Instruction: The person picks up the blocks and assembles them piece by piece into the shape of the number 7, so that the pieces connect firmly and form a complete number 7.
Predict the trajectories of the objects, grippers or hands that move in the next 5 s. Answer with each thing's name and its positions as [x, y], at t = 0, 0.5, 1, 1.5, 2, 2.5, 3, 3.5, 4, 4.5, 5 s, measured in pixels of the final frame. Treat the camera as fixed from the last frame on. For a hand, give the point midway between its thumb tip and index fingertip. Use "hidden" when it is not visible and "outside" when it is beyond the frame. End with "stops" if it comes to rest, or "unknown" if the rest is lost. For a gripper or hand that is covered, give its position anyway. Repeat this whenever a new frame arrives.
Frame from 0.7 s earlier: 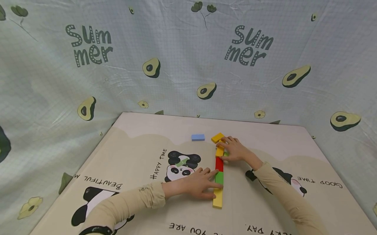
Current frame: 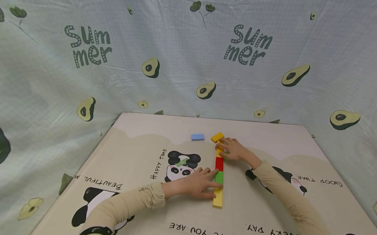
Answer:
right hand: [215, 151] [215, 150] [215, 150] [215, 149] [216, 149] [219, 149] [223, 145] [227, 145] stops

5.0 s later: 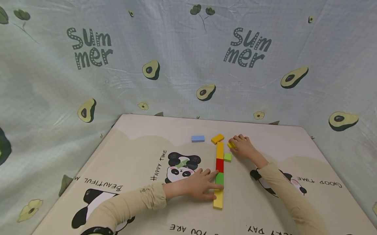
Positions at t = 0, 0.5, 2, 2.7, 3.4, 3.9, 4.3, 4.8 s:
small yellow cube block: [231, 146] [229, 144] [225, 141] [221, 140] stops
right hand: [227, 146] [226, 144] [221, 141] [220, 140] stops

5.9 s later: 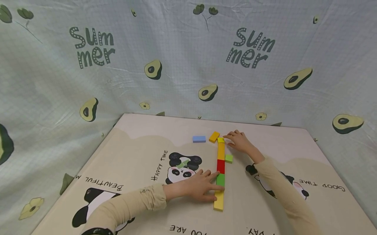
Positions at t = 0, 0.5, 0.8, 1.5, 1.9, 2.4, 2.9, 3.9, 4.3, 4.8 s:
right hand: [223, 141] [224, 142] [223, 143] [217, 141] [214, 139] [210, 139] [209, 139] stops

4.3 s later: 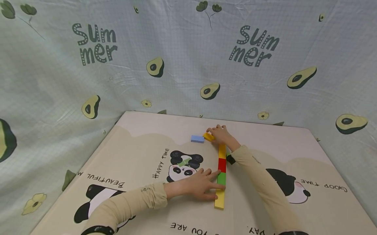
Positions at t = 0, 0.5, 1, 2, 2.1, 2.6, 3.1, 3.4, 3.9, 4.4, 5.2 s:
left hand: [219, 193] [220, 193] [220, 193] [213, 180] [211, 171] [208, 145] [208, 136] [206, 136] [206, 135] [204, 136] [206, 138]
right hand: [206, 137] [208, 138] [218, 144] [219, 180] stops

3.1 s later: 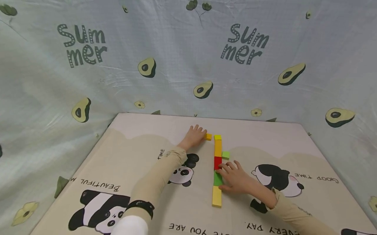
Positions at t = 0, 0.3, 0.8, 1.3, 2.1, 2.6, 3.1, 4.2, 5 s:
left hand: [203, 135] [201, 135] [201, 134] [199, 135] [200, 137] [201, 137] [202, 137] [200, 137] [192, 138]

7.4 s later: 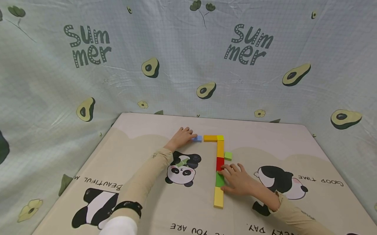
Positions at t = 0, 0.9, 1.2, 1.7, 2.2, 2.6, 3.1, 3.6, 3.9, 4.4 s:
left hand: [192, 139] [194, 139] [194, 139] [194, 139] [195, 139] [196, 140] [207, 148] [221, 155] [226, 156] [228, 158]

